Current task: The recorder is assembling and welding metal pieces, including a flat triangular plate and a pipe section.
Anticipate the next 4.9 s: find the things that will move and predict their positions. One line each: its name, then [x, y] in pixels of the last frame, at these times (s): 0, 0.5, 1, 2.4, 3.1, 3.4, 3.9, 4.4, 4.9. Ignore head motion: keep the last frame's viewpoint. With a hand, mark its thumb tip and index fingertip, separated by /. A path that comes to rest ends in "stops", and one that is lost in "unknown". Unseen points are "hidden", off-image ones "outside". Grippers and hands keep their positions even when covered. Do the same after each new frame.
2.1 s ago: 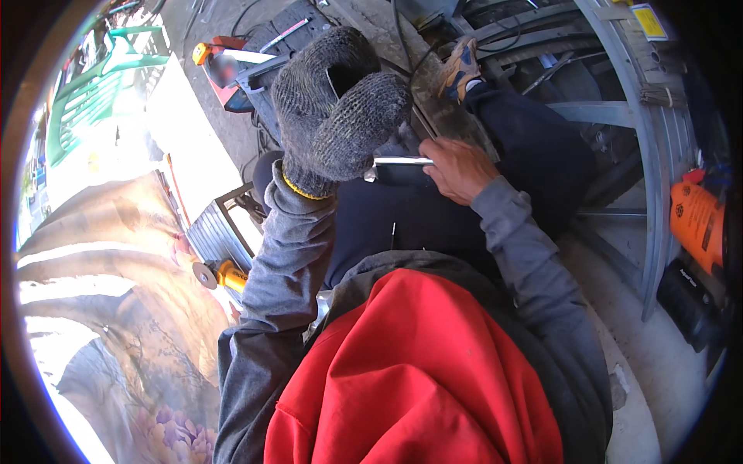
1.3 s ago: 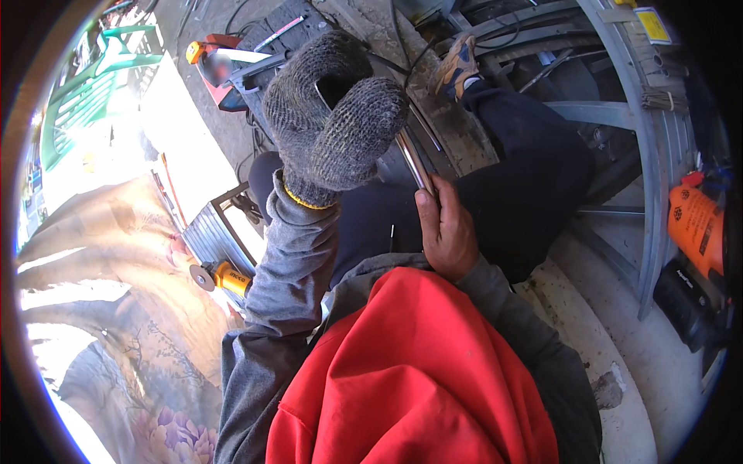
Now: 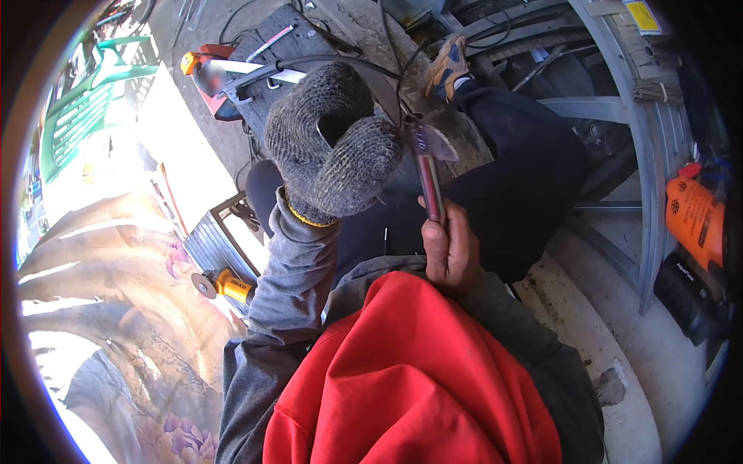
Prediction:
metal chipping hammer: [427, 174] [410, 170] [420, 162] [525, 205] [460, 163] [432, 167] [424, 161] [406, 117] [355, 133]
triangular steel trowel with pipe handle: [333, 129] [327, 111] [315, 115] [332, 117] [347, 109] [342, 115] [328, 111] [282, 120] [321, 153]
left hand: [375, 142]/[359, 119] [376, 125]/[358, 84] [375, 157]/[368, 107] [387, 132]/[360, 105] [408, 122]/[381, 85] [401, 126]/[384, 96] [384, 121]/[369, 93] [196, 101]/[225, 74] [244, 130]/[270, 120]
right hand: [429, 229]/[431, 198] [419, 209]/[418, 196] [427, 204]/[424, 191] [451, 237]/[447, 209] [439, 213]/[440, 198] [426, 208]/[430, 201] [425, 201]/[430, 199] [416, 140]/[427, 126] [382, 130]/[380, 148]

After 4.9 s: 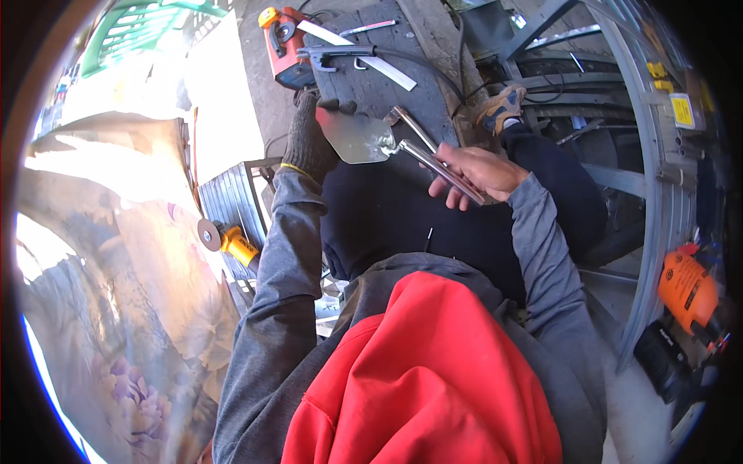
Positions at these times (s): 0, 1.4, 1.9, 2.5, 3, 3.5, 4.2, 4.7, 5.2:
triangular steel trowel with pipe handle: [378, 143] [399, 158] [402, 152] [392, 125] [459, 125] [418, 137] [421, 149] [418, 145] [422, 154]
left hand: [311, 96]/[336, 98] [319, 120]/[335, 109] [316, 113]/[352, 103] [296, 82]/[327, 49] [353, 105]/[378, 65] [426, 167]/[442, 121] [423, 174]/[450, 133] [390, 184]/[427, 130] [416, 200]/[434, 101]
right hand: [446, 139]/[433, 156] [464, 154]/[460, 183] [468, 163]/[459, 185] [432, 223]/[417, 210] [415, 207]/[407, 184] [428, 173]/[426, 152] [430, 175]/[427, 155] stops

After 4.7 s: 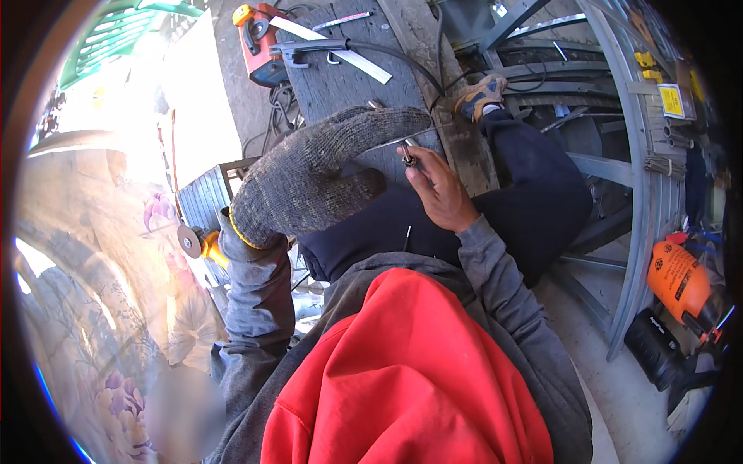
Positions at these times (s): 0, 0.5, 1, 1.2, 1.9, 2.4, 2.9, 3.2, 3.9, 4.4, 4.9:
triangular steel trowel with pipe handle: [392, 142] [397, 151] [348, 132] [344, 140] [376, 154] [363, 152] [352, 141] [349, 147] [357, 156] [360, 153] [301, 209]
left hand: [363, 184]/[399, 126] [389, 201]/[406, 96] [322, 106]/[315, 49] [269, 88]/[290, 72] [286, 151]/[307, 129] [287, 156]/[306, 131] [243, 153]/[276, 108] [256, 144]/[289, 110] [271, 134]/[289, 113] [274, 123]/[303, 115] [233, 186]/[250, 166]
right hand: [408, 172]/[404, 151] [411, 170]/[408, 148] [405, 165]/[406, 141] [438, 153]/[421, 137] [495, 139]/[475, 134] [492, 148]/[476, 140] [481, 171]/[468, 157] [486, 144]/[469, 134] [493, 135]/[470, 134] [473, 163]/[466, 140] [409, 231]/[402, 200]

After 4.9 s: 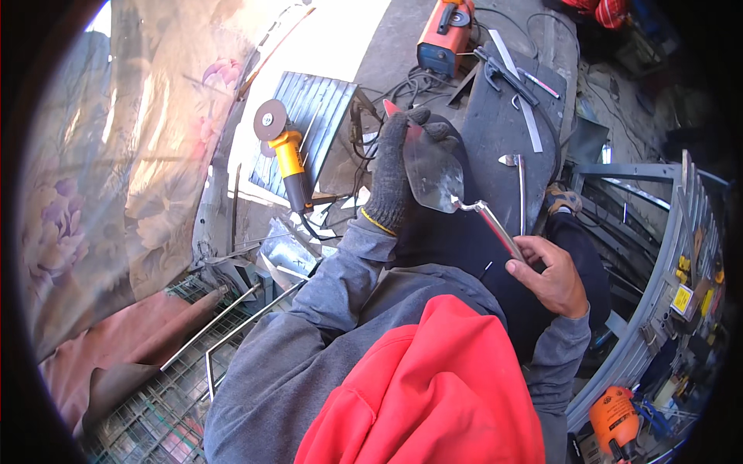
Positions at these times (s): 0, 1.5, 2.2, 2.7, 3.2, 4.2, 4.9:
triangular steel trowel with pipe handle: [443, 189] [248, 200] [269, 109] [269, 97] [277, 74] [260, 82] [264, 80]
left hand: [398, 118]/[422, 117] [160, 197]/[187, 144] [264, 90]/[241, 67] [252, 97]/[251, 71] [217, 21]/[243, 17] [205, 45]/[214, 38] [209, 40]/[221, 29]
right hand: [511, 267]/[515, 242] [373, 213]/[367, 187] [324, 117]/[320, 109] [323, 118]/[320, 110] [322, 115]/[327, 110] [330, 126]/[328, 124] [332, 124]/[329, 120]

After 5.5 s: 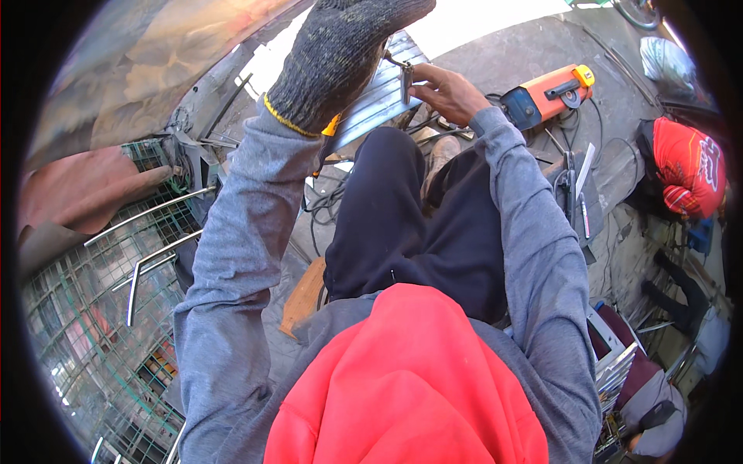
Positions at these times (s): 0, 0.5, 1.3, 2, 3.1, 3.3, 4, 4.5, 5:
triangular steel trowel with pipe handle: [388, 56] [394, 67] [404, 63] [404, 61] [405, 67] stops
black welding electrode holder: [570, 188] [570, 188] [570, 188] [562, 185] [488, 90] [497, 88] [503, 93] [498, 95] [486, 84]
left hand: outside [433, 27]/outside [430, 42]/outside [415, 35]/outside [424, 47]/outside stops
right hand: [406, 87]/[404, 75] [408, 88]/[407, 79] [430, 97]/[430, 81] [556, 213]/[571, 207] [500, 111]/[503, 107] [505, 104]/[496, 110] [509, 104]/[499, 109] [510, 104]/[502, 112] [493, 109]/[501, 98]

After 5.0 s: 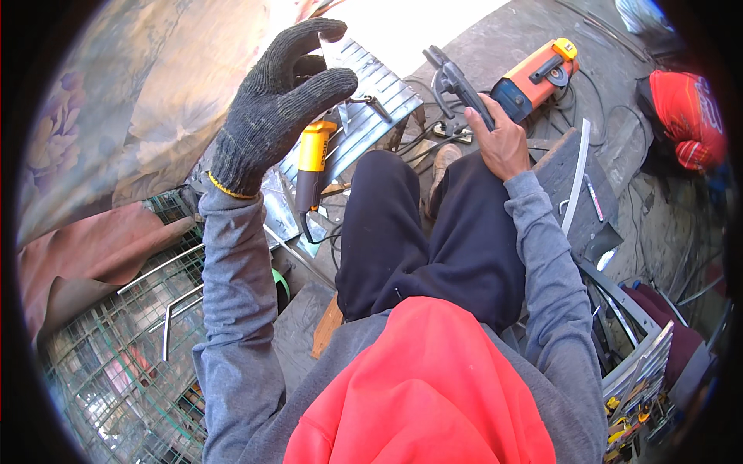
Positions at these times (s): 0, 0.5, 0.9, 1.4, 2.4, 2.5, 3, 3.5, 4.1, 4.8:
black welding electrode holder: [459, 86] [429, 84] [427, 83] [417, 90] [473, 197] [473, 196] [459, 193] [454, 193] [462, 190] [454, 191]
left hand: [352, 82]/[338, 32] [352, 80]/[340, 32] [351, 79]/[340, 34] [353, 76]/[342, 29] [342, 85]/[343, 27] [367, 68]/[354, 28] [363, 71]/[347, 31] [361, 74]/[349, 32] [364, 73]/[352, 31] [373, 70]/[360, 14]
right hand: [468, 110]/[477, 96] [445, 104]/[456, 86] [443, 102]/[455, 86] [440, 107]/[451, 89] [501, 227]/[518, 194] [499, 227]/[516, 193] [489, 225]/[505, 191] stops

